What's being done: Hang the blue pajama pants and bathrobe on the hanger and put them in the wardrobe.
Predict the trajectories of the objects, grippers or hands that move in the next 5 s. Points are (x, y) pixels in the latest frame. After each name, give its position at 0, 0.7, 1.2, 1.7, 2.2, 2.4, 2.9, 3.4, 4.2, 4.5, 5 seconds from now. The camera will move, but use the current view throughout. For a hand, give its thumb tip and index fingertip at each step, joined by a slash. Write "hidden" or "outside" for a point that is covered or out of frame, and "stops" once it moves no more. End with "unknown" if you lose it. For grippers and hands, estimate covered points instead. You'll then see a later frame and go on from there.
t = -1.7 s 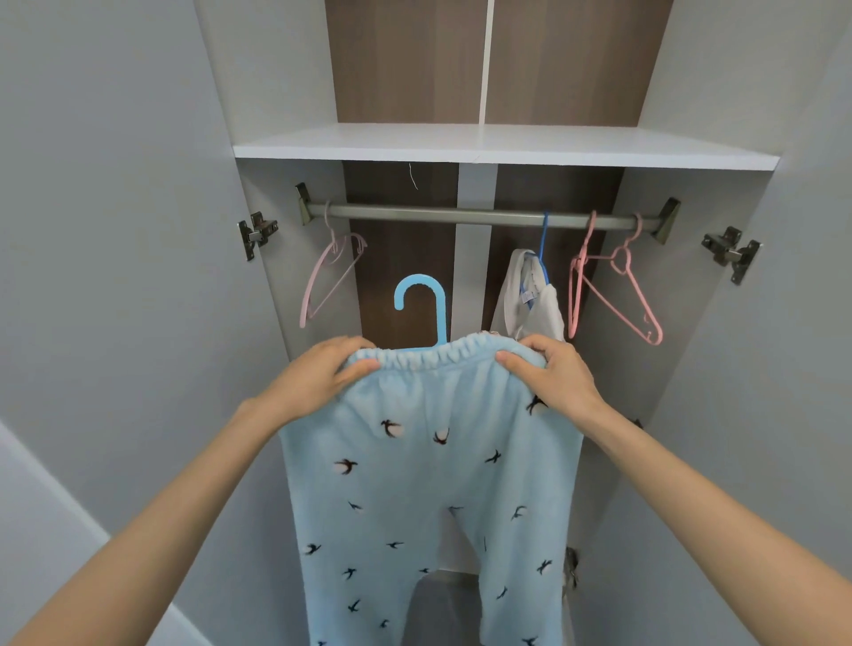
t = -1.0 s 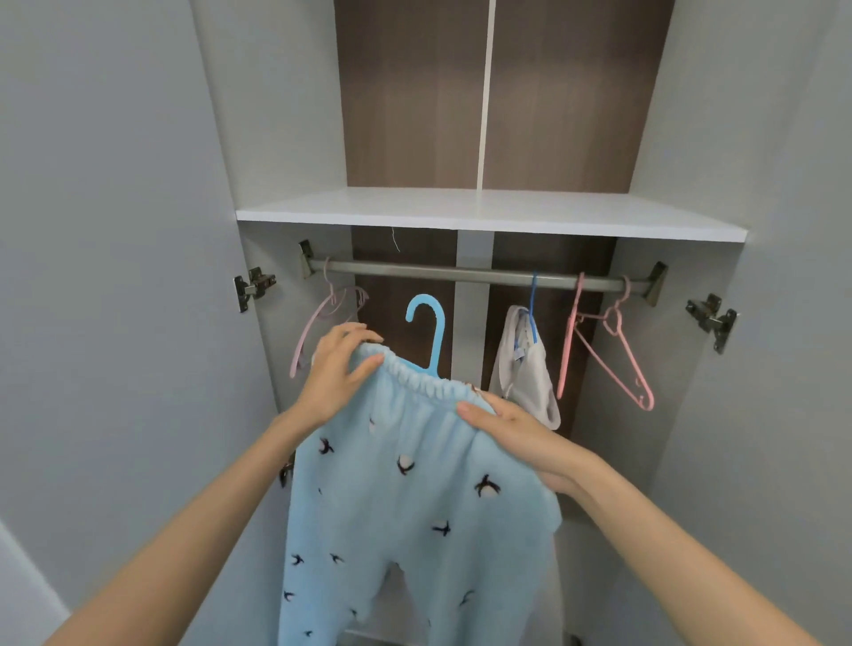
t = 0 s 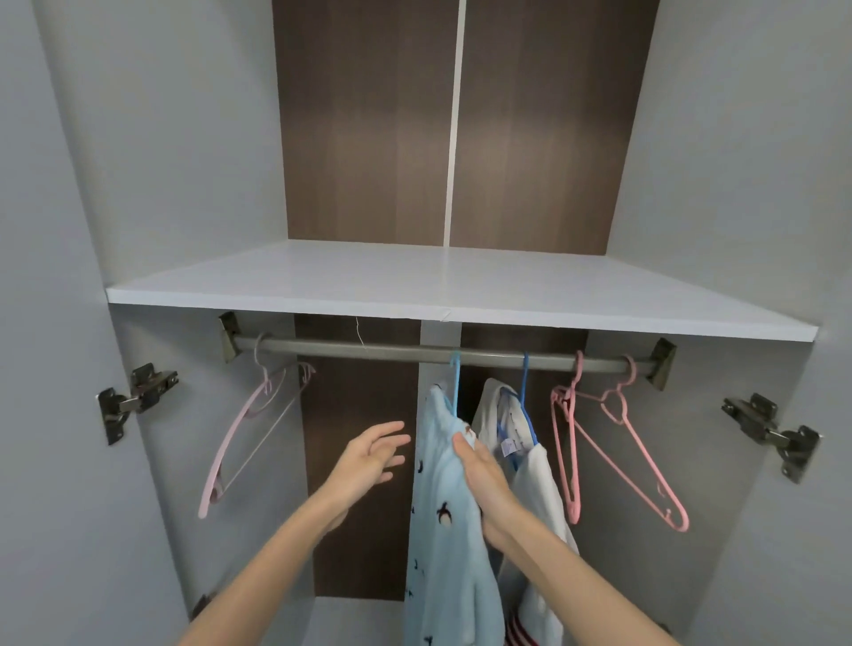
light blue pajama pants: (446, 533) (433, 514) (439, 533) outside stops
light blue plastic hanger: (455, 393) (453, 373) (454, 378) stops
left hand: (394, 437)/(404, 421) (411, 429)/(420, 415) (414, 451)/(427, 439) (410, 476)/(419, 461) outside/(336, 631) outside unknown
right hand: (452, 434)/(453, 432) (446, 405)/(455, 407) (450, 420)/(462, 418) (483, 453)/(487, 442) outside/(429, 635) outside unknown

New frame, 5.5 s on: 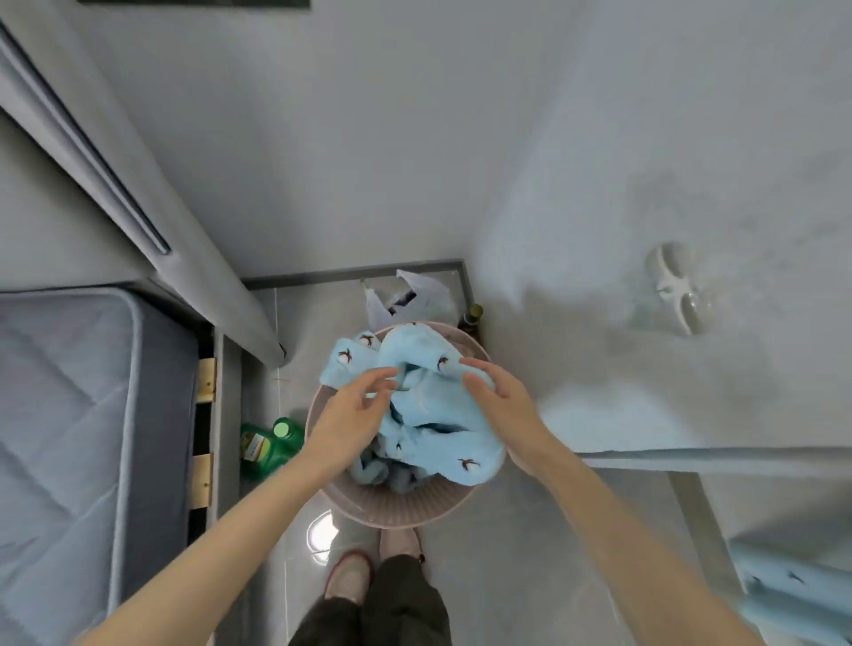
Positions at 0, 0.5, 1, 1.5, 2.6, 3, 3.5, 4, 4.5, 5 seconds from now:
light blue fleece bathrobe: (423, 406) (569, 467) hidden hidden hidden hidden hidden hidden hidden outside
left hand: (386, 391)/(404, 371) (470, 369)/(477, 194) unknown

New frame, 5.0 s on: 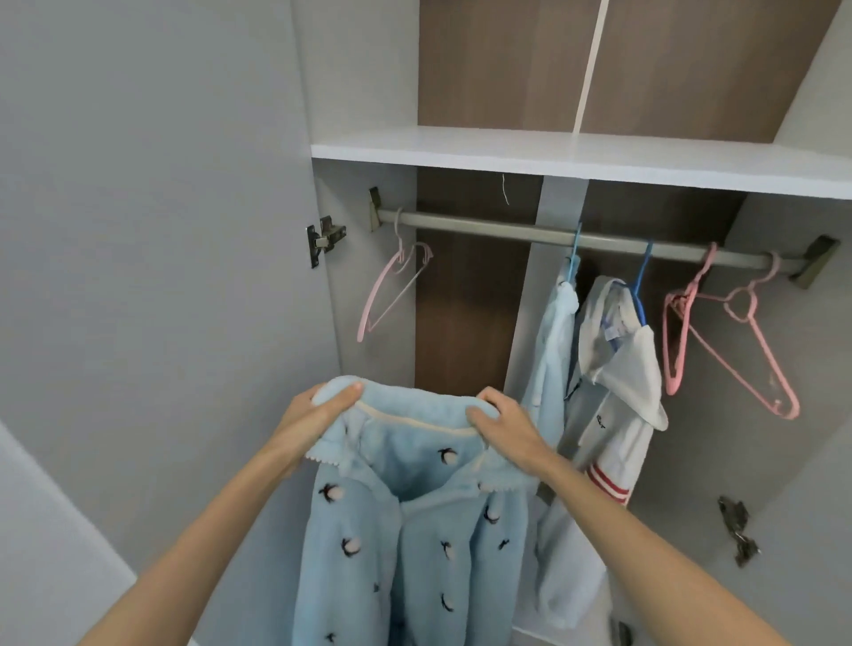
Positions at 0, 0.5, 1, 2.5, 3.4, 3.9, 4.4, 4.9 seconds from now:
light blue fleece bathrobe: (413, 513) (370, 431) (342, 420) (410, 586) outside outside outside outside
pale pink plastic hanger: (394, 280) (394, 280) (397, 277) (592, 527) outside outside outside outside
left hand: (362, 384)/(361, 388) (333, 341)/(333, 348) (333, 334)/(329, 346) (456, 431)/(447, 428) outside outside/(400, 507) (314, 465)/(335, 467) (461, 462)/(436, 422)
right hand: (467, 409)/(476, 420) (398, 329)/(395, 327) (390, 269)/(393, 266) (666, 522)/(664, 561) outside outside outside outside

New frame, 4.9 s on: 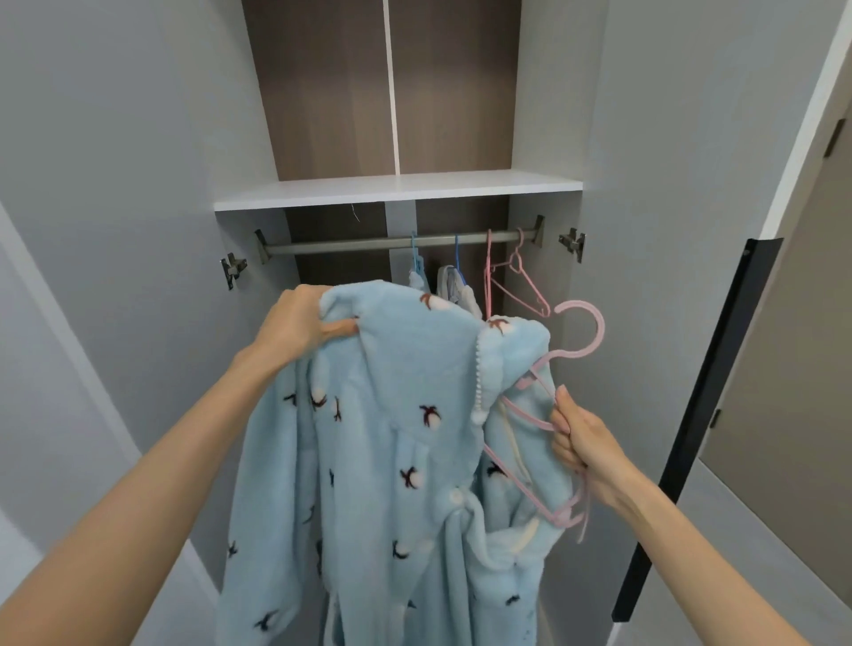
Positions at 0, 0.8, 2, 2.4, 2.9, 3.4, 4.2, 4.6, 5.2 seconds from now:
light blue fleece bathrobe: (393, 459) (418, 471) (369, 509) (350, 497) (359, 520) (408, 508) (456, 527) (472, 527) (487, 520)
pale pink plastic hanger: (526, 413) (502, 415) (448, 400) (419, 388) (388, 409) (432, 397) (474, 393) (485, 391) (518, 385)
left hand: (359, 321)/(345, 313) (451, 361)/(428, 370) (411, 380)/(406, 360) (381, 371)/(378, 345) (345, 404)/(347, 377) (399, 402)/(397, 376) (433, 396)/(431, 398) (397, 389)/(404, 387) (401, 371)/(415, 367)
right hand: (556, 386)/(569, 429) (517, 388)/(542, 432) (462, 454)/(471, 462) (463, 538)/(426, 502) (523, 453)/(488, 443) (480, 399)/(469, 382) (491, 403)/(507, 399) (510, 391)/(522, 389) (546, 389)/(557, 394)

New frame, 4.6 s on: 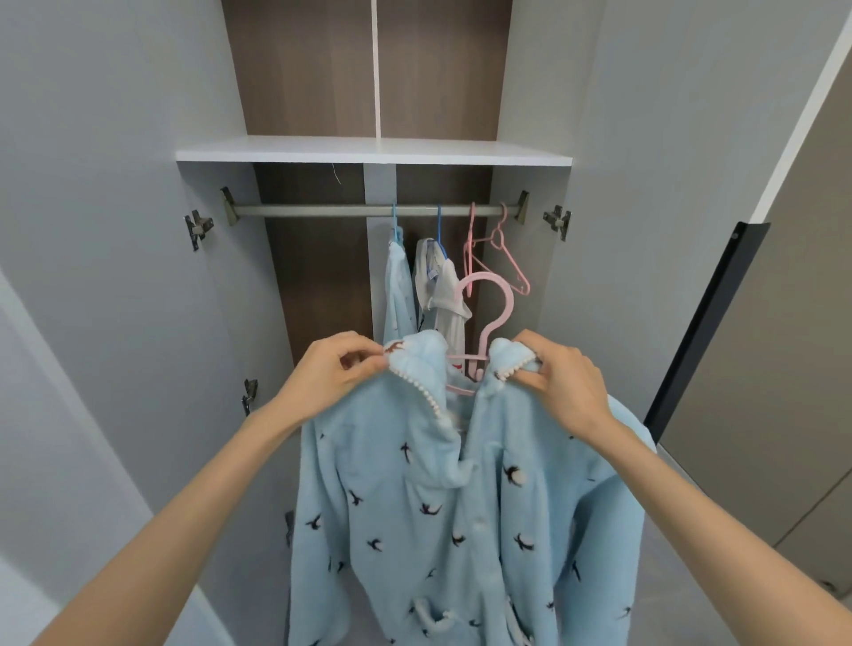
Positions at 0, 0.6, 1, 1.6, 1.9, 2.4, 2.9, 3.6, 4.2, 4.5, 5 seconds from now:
light blue fleece bathrobe: (459, 499) (475, 493) (476, 487) (475, 491) (473, 493) (462, 494) (434, 507) (424, 483) (429, 496) (428, 503) (440, 507)
pale pink plastic hanger: (475, 365) (510, 360) (505, 357) (483, 371) (491, 376) (473, 380) (456, 391) (439, 379) (443, 386) (447, 398) (463, 390)
left hand: (384, 361)/(392, 359) (390, 342)/(403, 339) (352, 317)/(365, 329) (403, 338)/(401, 347) (418, 349)/(424, 353) (451, 369)/(450, 364) (433, 374)/(425, 384) (417, 372)/(402, 374) (421, 368)/(406, 378) (421, 376)/(418, 380) (403, 371)/(386, 342)
right hand: (500, 365)/(512, 364) (536, 365)/(548, 369) (541, 366)/(545, 366) (520, 380)/(527, 380) (525, 391)/(534, 392) (501, 389)/(508, 380) (524, 378)/(521, 374) (556, 386)/(547, 391) (550, 369)/(541, 387) (543, 378)/(541, 362) (492, 384)/(490, 392)

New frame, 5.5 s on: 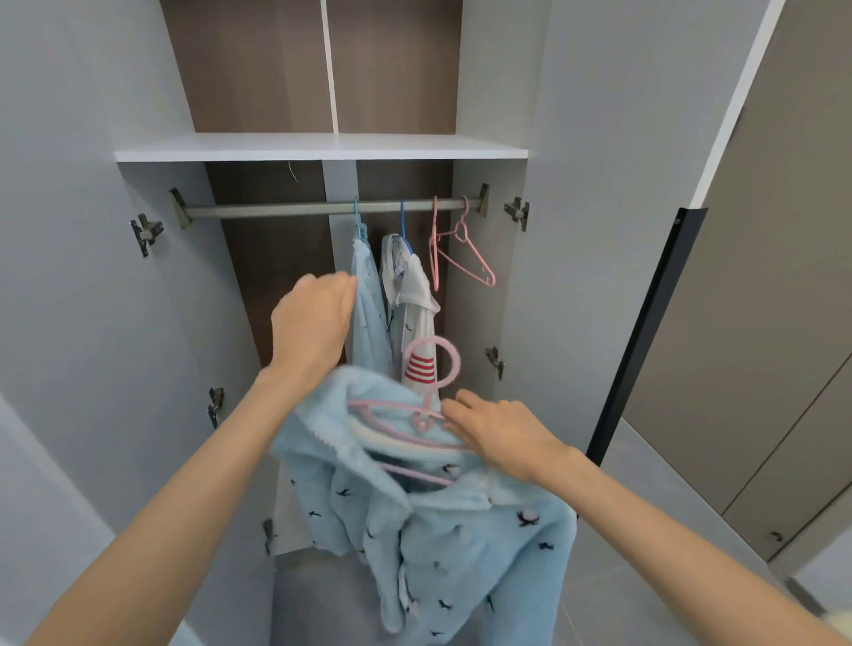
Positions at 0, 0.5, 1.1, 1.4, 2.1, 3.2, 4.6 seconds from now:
light blue fleece bathrobe: (433, 513) (439, 506) (445, 501) (451, 489) (421, 524) (472, 554) (300, 326)
pale pink plastic hanger: (422, 424) (437, 386) (437, 388) (420, 381) (437, 410) (466, 414) (300, 242)
left hand: (343, 288)/(338, 310) (369, 363)/(348, 355) (399, 376)/(399, 346) (390, 359)/(372, 375) (418, 395)/(397, 416) (444, 384)/(423, 397) (280, 263)/(278, 257)
right hand: (445, 418)/(453, 410) (460, 383)/(470, 386) (456, 382)/(467, 386) (460, 373)/(469, 357) (528, 380)/(504, 369) (498, 419)/(501, 426) (295, 249)/(290, 258)

